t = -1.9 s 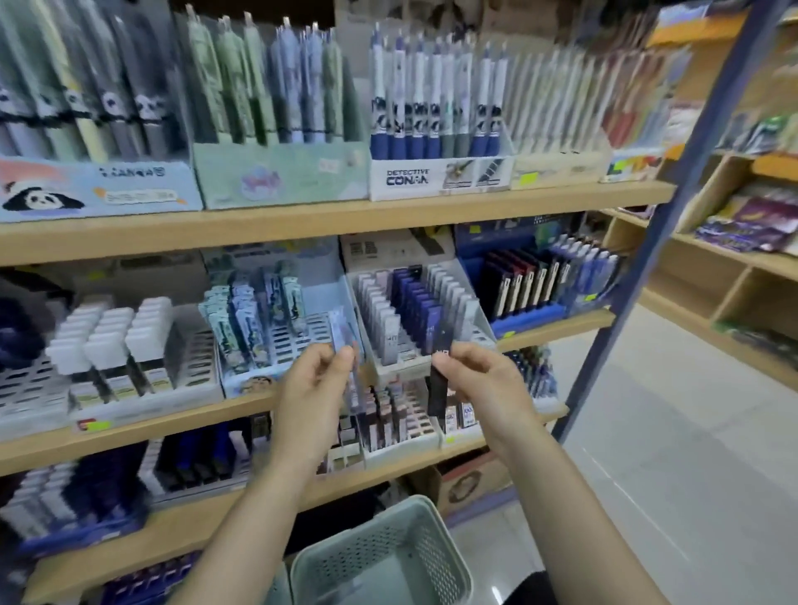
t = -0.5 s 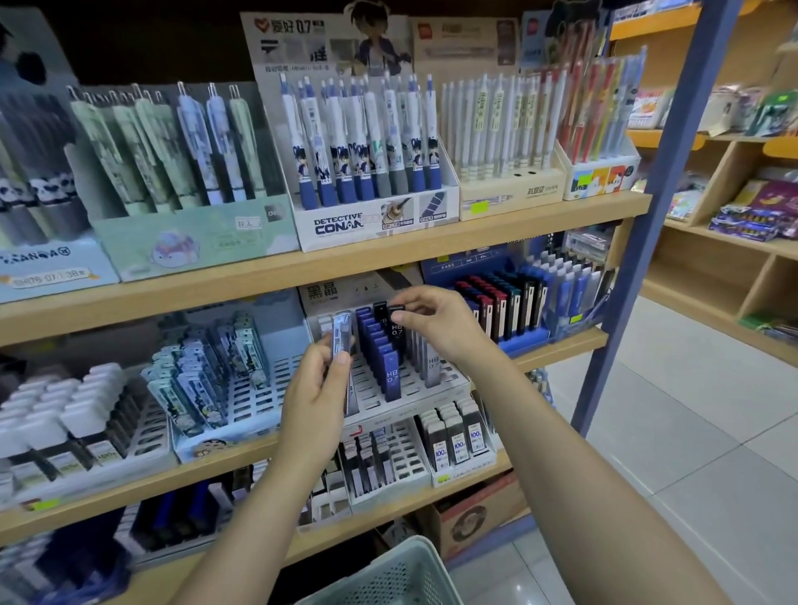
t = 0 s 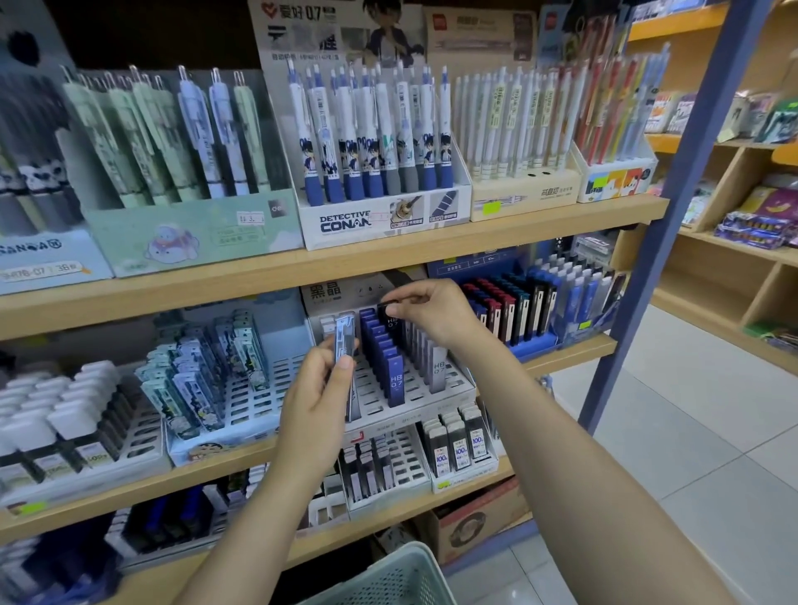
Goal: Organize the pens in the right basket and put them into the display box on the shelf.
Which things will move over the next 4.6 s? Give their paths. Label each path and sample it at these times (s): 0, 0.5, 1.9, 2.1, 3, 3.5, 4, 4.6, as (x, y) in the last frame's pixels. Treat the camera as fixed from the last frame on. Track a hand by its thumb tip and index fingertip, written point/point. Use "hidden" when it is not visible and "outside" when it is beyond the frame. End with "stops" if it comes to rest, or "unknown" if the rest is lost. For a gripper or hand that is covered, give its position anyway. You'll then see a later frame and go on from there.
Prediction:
blue patterned pencil lead case: (343, 346) (343, 347) (342, 348) (321, 373) (222, 358) (211, 348) (218, 350) (211, 347)
left hand: (348, 354)/(344, 382) (347, 356)/(344, 386) (345, 352)/(343, 379) (322, 366)/(334, 383) (202, 420)/(148, 349) (212, 426)/(175, 362) (200, 429)/(172, 362) (201, 430)/(173, 363)
right hand: (387, 310)/(383, 300) (392, 311)/(387, 305) (388, 320)/(383, 305) (337, 341)/(328, 355) (225, 330)/(225, 353) (215, 334)/(211, 342) (215, 338)/(213, 339) (208, 334)/(208, 337)

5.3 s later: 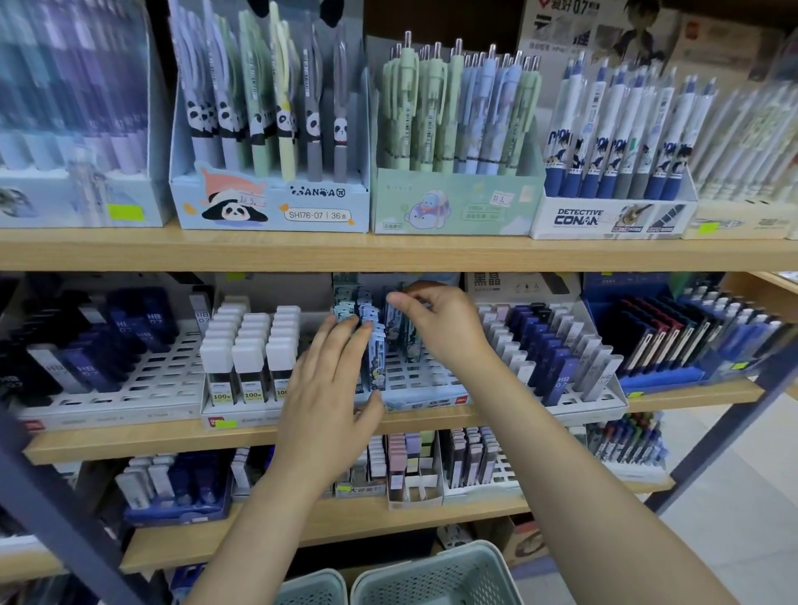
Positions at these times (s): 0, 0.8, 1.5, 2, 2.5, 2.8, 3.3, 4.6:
right hand: (389, 292)/(396, 310) (381, 290)/(376, 294) (400, 307)/(396, 294) (401, 301)/(397, 293) (395, 293)/(402, 303) (390, 295)/(395, 307) (397, 292)/(403, 300) (391, 290)/(386, 289)

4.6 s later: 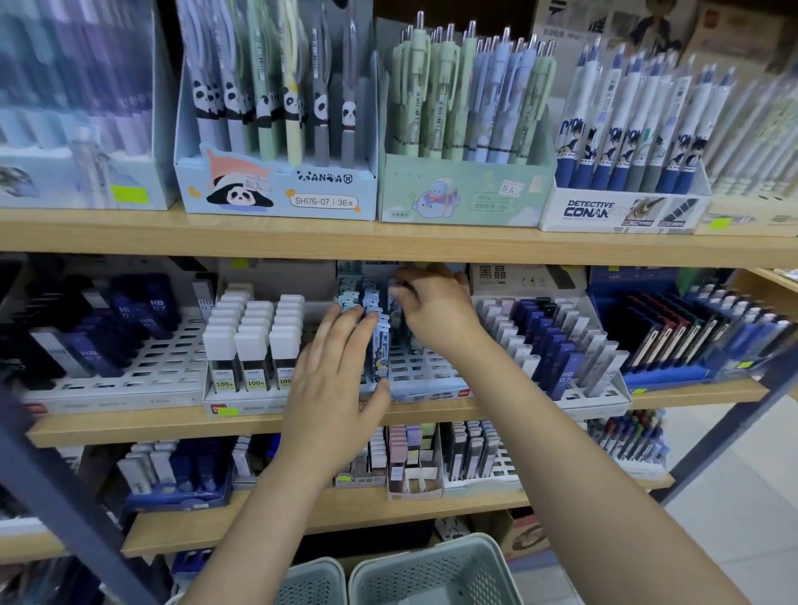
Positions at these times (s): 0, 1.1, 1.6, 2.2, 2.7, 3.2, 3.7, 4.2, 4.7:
left hand: (381, 378)/(368, 316) (386, 375)/(368, 315) (384, 376)/(369, 313) (381, 379)/(370, 314) (380, 380)/(368, 315) (380, 380)/(369, 315) (386, 380)/(365, 310) outside outside
right hand: (396, 281)/(390, 280) (396, 284)/(395, 278) (402, 283)/(406, 288) (394, 292)/(399, 306) (401, 307)/(401, 290) (401, 305)/(402, 297) (443, 354)/(454, 317) outside outside

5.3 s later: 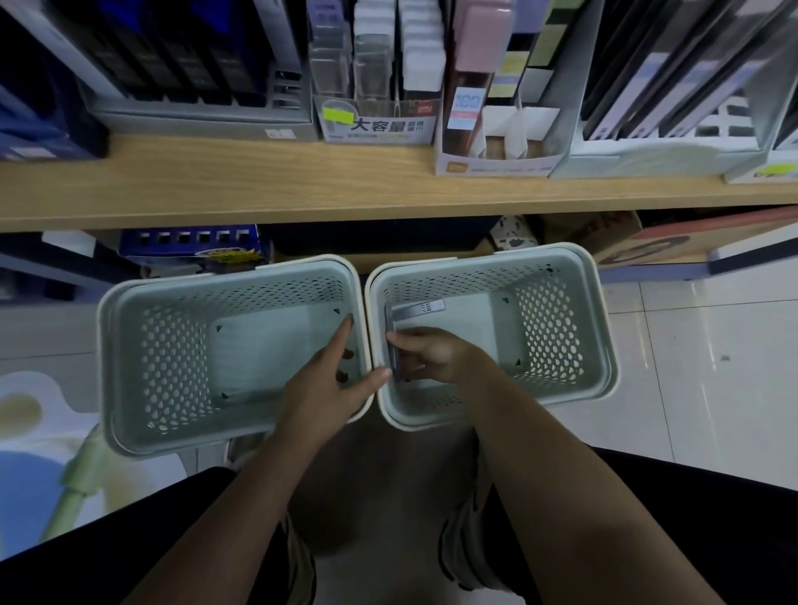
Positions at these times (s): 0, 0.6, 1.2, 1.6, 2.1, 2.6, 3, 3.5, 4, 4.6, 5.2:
blue patterned pencil lead case: (394, 349) (406, 326) (409, 322) (412, 319) (406, 316) (408, 308) (415, 298) (443, 286) (443, 301) (551, 300) hidden
left hand: (388, 369)/(347, 313) (388, 368)/(348, 311) (390, 368)/(349, 311) (390, 367)/(348, 311) (388, 367)/(348, 310) (388, 367)/(351, 311) (387, 364)/(350, 311) (386, 363)/(349, 311) (392, 363)/(342, 305) (534, 428)/(553, 337) unknown
right hand: (382, 335)/(379, 345) (387, 337)/(378, 331) (408, 302)/(410, 318) (427, 279)/(405, 307) (416, 274)/(397, 296) (413, 274)/(398, 293) (419, 258)/(419, 276) (427, 257)/(443, 272) (417, 290)/(425, 284) (484, 386)/(453, 372) unknown

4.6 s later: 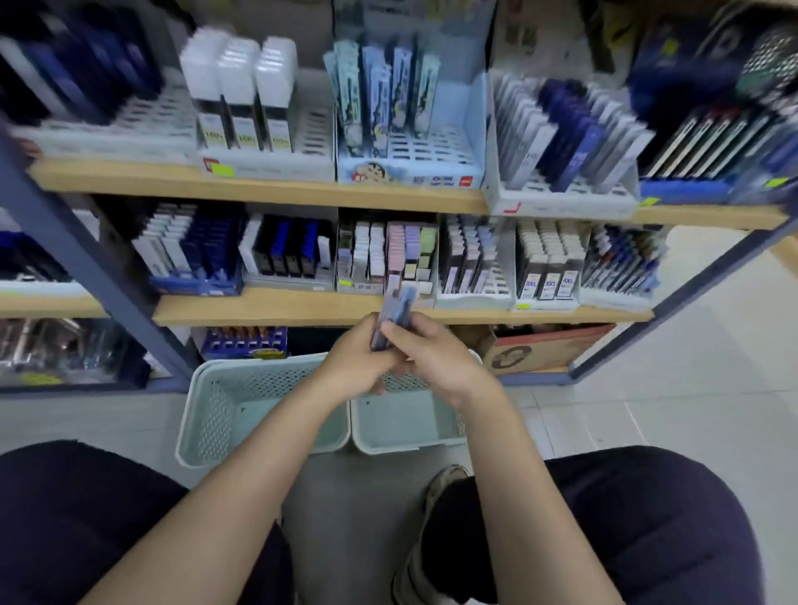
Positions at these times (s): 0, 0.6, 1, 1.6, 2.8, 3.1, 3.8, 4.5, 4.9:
blue patterned pencil lead case: (397, 314) (517, 163) (531, 175) (536, 137) (64, 106) (92, 83) (83, 79) (48, 87) (47, 106)
translucent white pencil lead case: hidden (550, 176) (629, 204) (575, 197) (82, 23) (116, 31) (141, 43) (84, 38) (107, 47)
translucent white pencil lead case: hidden (485, 171) (510, 177) (505, 140) (58, 142) (83, 112) (63, 116) (43, 121) (38, 135)
translucent gray pencil lead case: hidden (471, 162) (500, 174) (493, 131) (46, 140) (72, 112) (79, 109) (29, 116) (23, 133)
left hand: (400, 355)/(404, 331) (513, 220)/(512, 222) (533, 214)/(525, 229) (531, 172)/(559, 184) (73, 141)/(97, 151) (102, 118)/(115, 127) (93, 109)/(109, 122) (63, 114)/(83, 118) (60, 132)/(84, 138)
right hand: (380, 326)/(376, 331) (549, 167)/(542, 202) (660, 176)/(637, 179) (606, 142)/(581, 162) outside outside outside/(148, 6) (82, 14)/(69, 8) (108, 20)/(83, 14)

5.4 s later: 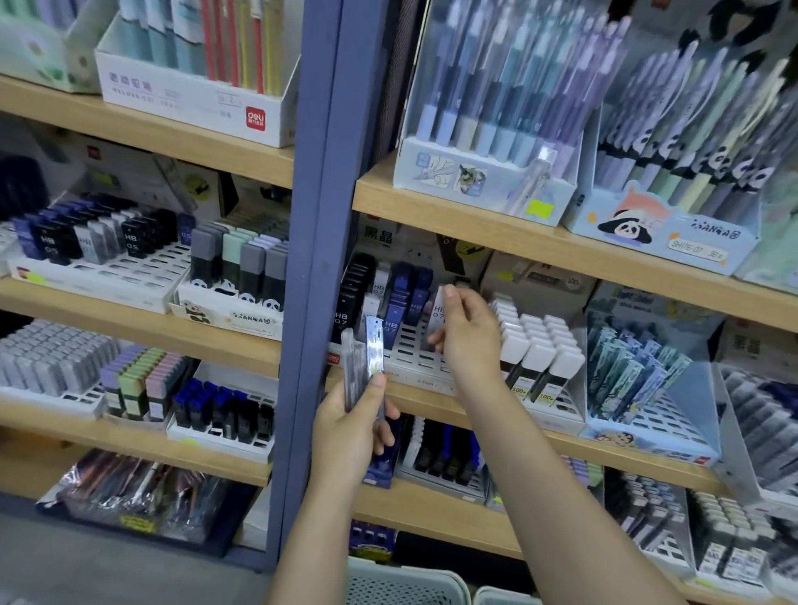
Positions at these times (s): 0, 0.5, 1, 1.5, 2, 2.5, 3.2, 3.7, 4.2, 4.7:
blue patterned pencil lead case: (375, 349) (387, 349) (391, 348) (399, 348) (441, 356) (465, 378) (491, 371) (465, 395) (461, 359) (461, 331)
translucent white pencil lead case: (360, 371) (372, 371) (376, 370) (382, 371) (411, 382) (412, 371) (445, 390) (431, 380) (427, 348) (437, 311)
translucent gray pencil lead case: (349, 367) (362, 370) (365, 369) (372, 367) (396, 374) (403, 369) (419, 388) (405, 390) (377, 375) (375, 375)
left hand: (378, 371)/(387, 374) (392, 373)/(398, 379) (395, 373)/(401, 376) (402, 374)/(407, 379) (431, 382)/(434, 400) (418, 374)/(434, 398) (439, 405)/(450, 408) (419, 394)/(433, 399) (393, 378)/(402, 365) (390, 380)/(405, 369)
right hand: (451, 286)/(438, 292) (457, 283)/(445, 290) (445, 290)/(438, 290) (447, 295)/(445, 279) (436, 345)/(436, 368) (444, 354)/(434, 360) (466, 360)/(445, 370) (451, 349)/(432, 348) (450, 317)/(432, 315) (453, 303)/(440, 297)

